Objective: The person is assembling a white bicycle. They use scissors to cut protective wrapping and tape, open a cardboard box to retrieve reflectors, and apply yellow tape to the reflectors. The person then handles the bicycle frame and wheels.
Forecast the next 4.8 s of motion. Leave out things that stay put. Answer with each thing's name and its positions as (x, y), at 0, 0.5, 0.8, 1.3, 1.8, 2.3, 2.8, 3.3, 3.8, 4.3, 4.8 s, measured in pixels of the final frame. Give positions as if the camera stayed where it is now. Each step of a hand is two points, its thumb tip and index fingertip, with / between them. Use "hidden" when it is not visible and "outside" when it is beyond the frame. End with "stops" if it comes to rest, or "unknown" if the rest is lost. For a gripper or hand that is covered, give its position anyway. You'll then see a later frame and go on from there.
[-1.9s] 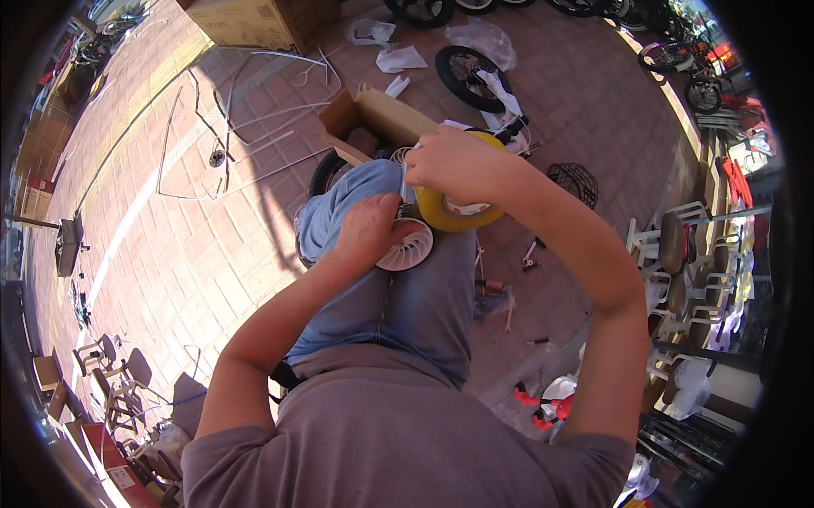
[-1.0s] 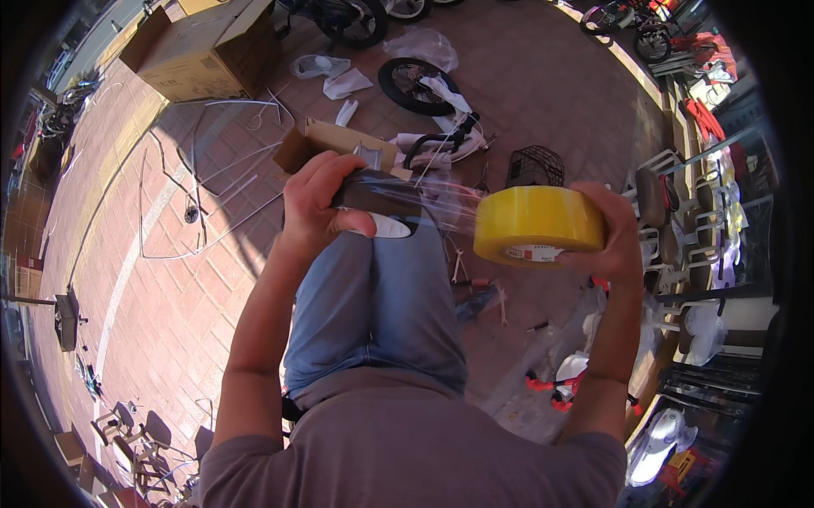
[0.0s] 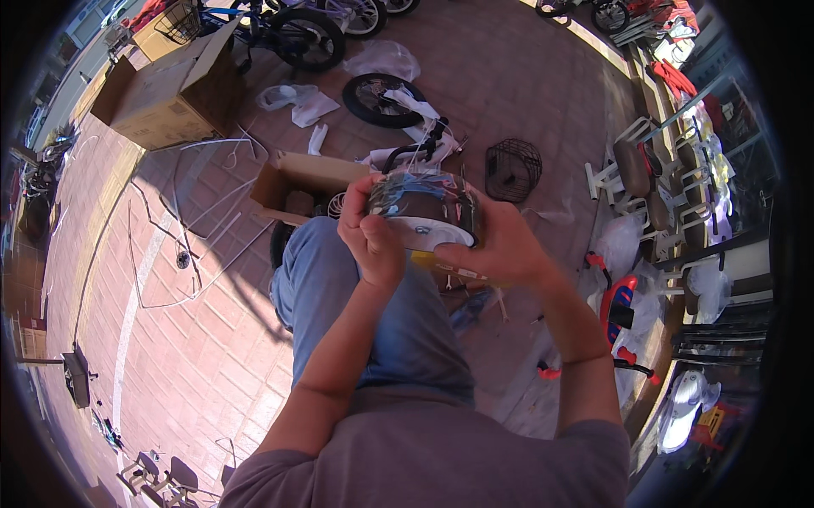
yellow tape roll: (448, 264) (492, 268) (497, 217) (459, 244) (436, 249) (460, 250) (443, 256) (429, 261) (432, 272) (498, 236) (578, 273)
white training wheel with metal bracket: (422, 213) (448, 222) (405, 181) (349, 145) (356, 166) (420, 190) (411, 226) (377, 256) (379, 264) (373, 236) (371, 348)
left hand: (372, 225)/(380, 174) (461, 227)/(445, 170) (424, 176)/(387, 133) (286, 142)/(318, 115) (301, 166)/(342, 137) (348, 206)/(379, 166) (383, 197)/(394, 197) (379, 250)/(368, 245) (390, 261)/(376, 257) (397, 287)/(419, 248) (399, 465)/(419, 458)
right hand: (443, 254)/(445, 199) (472, 254)/(479, 211) (514, 254)/(514, 168) (459, 255)/(446, 177) (399, 238)/(418, 171) (437, 222)/(436, 202) (439, 238)/(448, 220) (427, 279)/(430, 236) (428, 283)/(426, 250) (505, 274)/(479, 232) (583, 423)/(618, 312)

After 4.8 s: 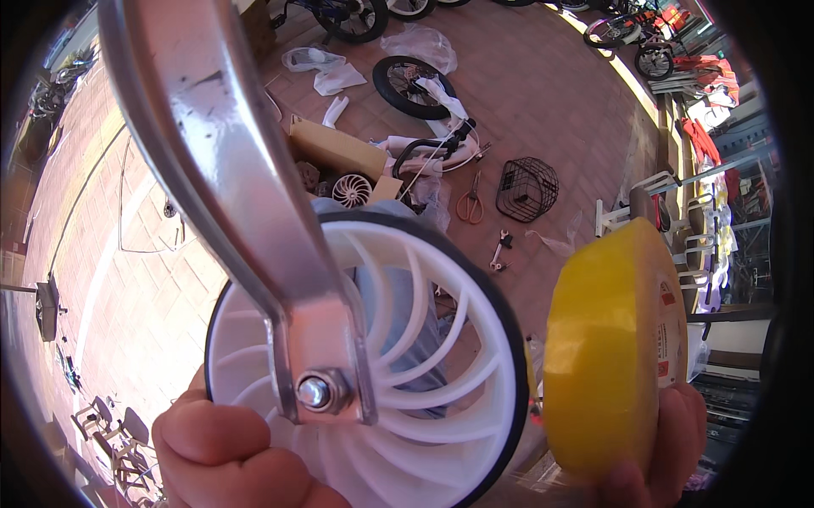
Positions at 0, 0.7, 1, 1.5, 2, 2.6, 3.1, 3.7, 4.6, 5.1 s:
yellow tape roll: (616, 349) (615, 373) (599, 375) (584, 370) (539, 352) (494, 274) (573, 282) (569, 308) (552, 303) (546, 307)
white training wheel with metal bracket: (362, 375) (380, 395) (412, 385) (456, 381) (430, 257) (396, 253) (491, 248) (496, 267) stops
white training wheel with metal bracket: (351, 190) (351, 190) (351, 190) (351, 190) (351, 190) (351, 190) (351, 190) (351, 190) (332, 164) (300, 162)
left hand: outside outside outside outside (356, 243)/(364, 189) (393, 244)/(373, 229) (498, 242)/(480, 236) (511, 240)/(505, 221) (321, 161)/(326, 166) (302, 149)/(297, 138)
right hand: (582, 497)/(643, 399) outside/(631, 441) outside/(607, 428) outside/(602, 418) (593, 400)/(599, 355) (538, 251)/(531, 233) (621, 274)/(615, 257) (610, 298)/(605, 284) (594, 287)/(587, 274) (584, 292)/(579, 278)

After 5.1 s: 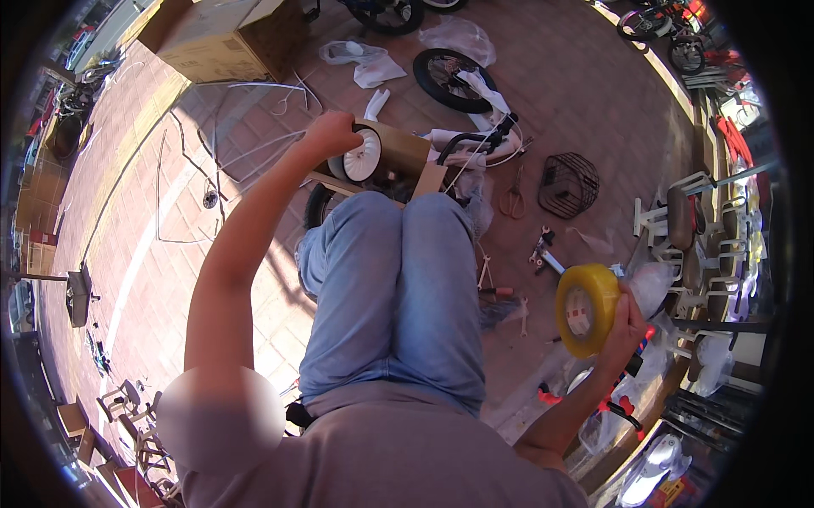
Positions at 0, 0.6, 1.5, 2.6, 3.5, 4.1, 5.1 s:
yellow tape roll: (588, 310) (574, 283) (573, 317) (565, 319) (557, 312) (573, 304) (517, 277)
white training wheel with metal bracket: (356, 155) (506, 231) (521, 290) (514, 296) (528, 303) (511, 290) (467, 245)
left hand: (353, 141)/(348, 130) (462, 241)/(467, 198) (508, 278)/(499, 277) (480, 279)/(470, 278) (518, 273)/(502, 277) (494, 246)/(476, 260) (382, 170)/(397, 210)
right hand: (625, 298)/(620, 283) (594, 270)/(582, 257) (556, 281)/(556, 270) (539, 290)/(556, 296) (533, 280)/(553, 285) (581, 339)/(600, 275) (520, 302)/(524, 247)

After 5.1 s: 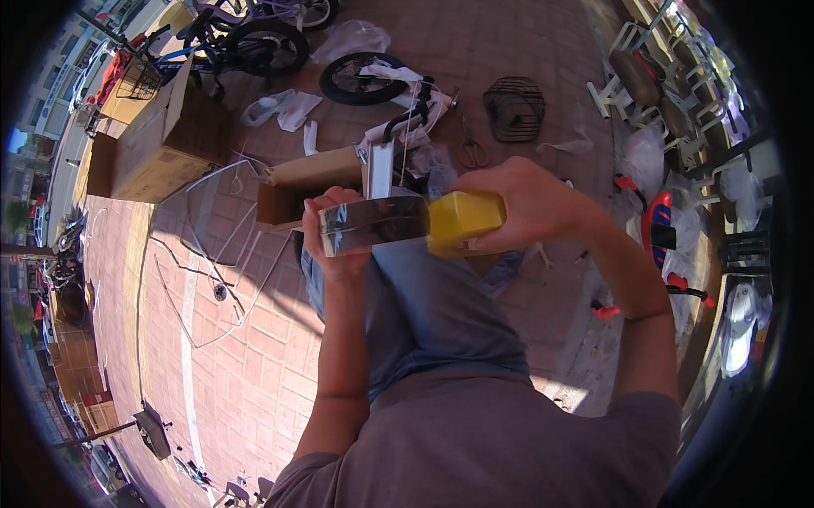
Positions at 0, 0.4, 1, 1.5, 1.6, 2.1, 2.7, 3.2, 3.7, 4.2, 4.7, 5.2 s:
yellow tape roll: (467, 224) (470, 244) (458, 233) (493, 213) (487, 202) (449, 190) (439, 192) (484, 201) (522, 210) (522, 224) (471, 251) (464, 239)
white training wheel with metal bracket: (374, 225) (414, 214) (428, 228) (393, 219) (377, 209) (341, 208) (355, 217) (394, 204) (425, 229) (420, 232) (400, 257) (386, 264)
left hand: (302, 200)/(330, 224) (356, 198)/(389, 204) (425, 198)/(413, 205) (351, 173)/(365, 191) (312, 168)/(338, 186) (265, 187)/(294, 207) (292, 199)/(320, 208) (355, 186)/(381, 186) (411, 204)/(410, 221) (424, 225)/(413, 218) (394, 242)/(390, 248) (400, 266)/(386, 264)
right hand: (482, 244)/(459, 193) (448, 238)/(453, 205) (455, 256)/(451, 215) (514, 250)/(497, 184) (516, 237)/(489, 167) (471, 207)/(444, 162) (468, 206)/(434, 171) (429, 224)/(417, 174) (446, 237)/(450, 218) (435, 244)/(437, 223) (452, 253)/(433, 226) (470, 247)/(451, 229)

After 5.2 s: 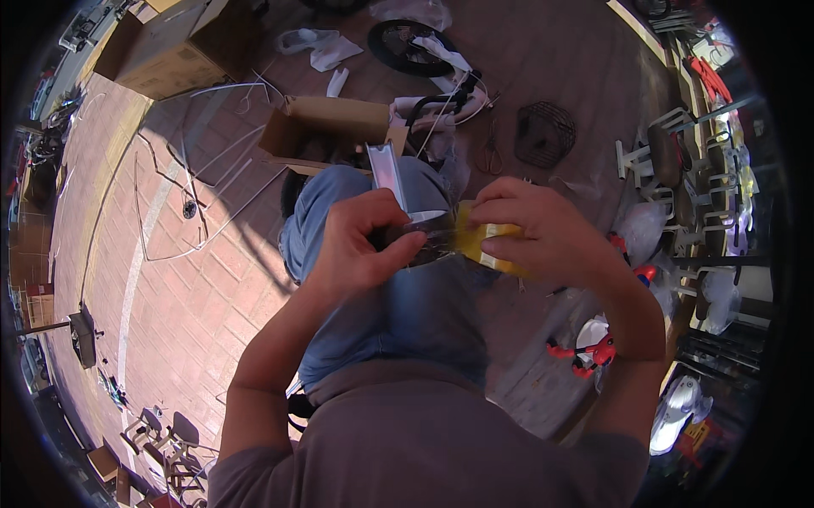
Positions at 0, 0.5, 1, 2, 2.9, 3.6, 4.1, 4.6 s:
yellow tape roll: (490, 237) (647, 264) (577, 244) (548, 239) (510, 234) (499, 238) (523, 225) (524, 298)
white training wheel with metal bracket: (417, 237) (475, 274) (484, 304) (441, 193) (386, 247) (375, 250) stops
left hand: (418, 242)/(401, 236) (508, 410)/(456, 393) outside/(429, 484) (421, 211)/(403, 202) (402, 245)/(380, 229) (459, 211)/(472, 191) (467, 193)/(452, 192) (346, 238)/(342, 205)
right hand: (494, 248)/(480, 223) (635, 379)/(671, 342) (591, 451)/(587, 468) (579, 240)/(572, 220) (524, 209)/(516, 199) (503, 214)/(496, 204) (540, 213)/(553, 163) (523, 285)/(531, 272)

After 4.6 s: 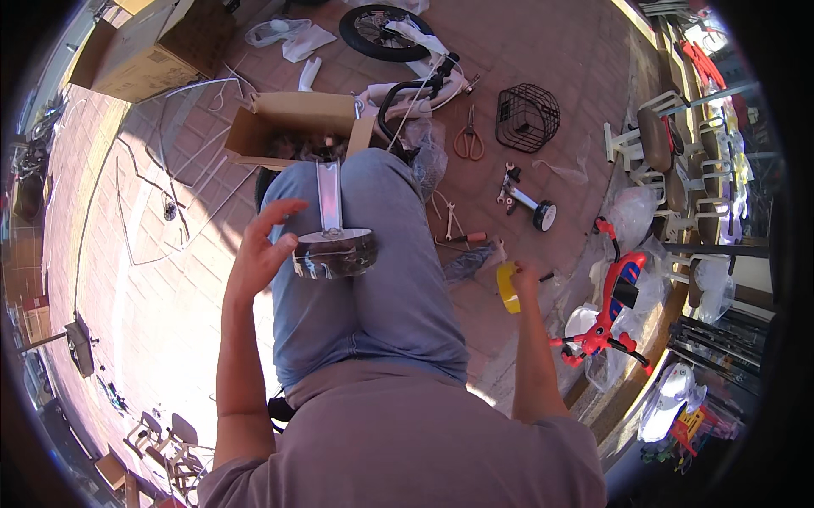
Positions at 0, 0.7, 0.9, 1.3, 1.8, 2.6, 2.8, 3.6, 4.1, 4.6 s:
white training wheel with metal bracket: (334, 253) (386, 233) (388, 261) (380, 235) (497, 217) stops
small open cardboard box: (299, 131) (299, 131) (299, 131) (299, 131) (299, 131) (308, 144) (306, 143) (419, 44) (561, 173) (551, 162)
left hand: (306, 243)/(304, 206) (411, 276)/(376, 215) (409, 301)/(388, 229) (349, 187)/(393, 189) (401, 234)/(407, 212) (294, 163)/(288, 172) (293, 164)/(291, 166) (373, 58)/(387, 57) (265, 164)/(270, 163) (283, 163)/(290, 162)
right hand: (508, 273)/(516, 259) (416, 242)/(409, 197) (453, 289)/(424, 231) (453, 284)/(447, 255) (512, 247)/(513, 250) (491, 163)/(494, 150) (436, 168)/(436, 147) (495, 60)/(503, 62) (566, 198)/(565, 206) (543, 172)/(543, 172)

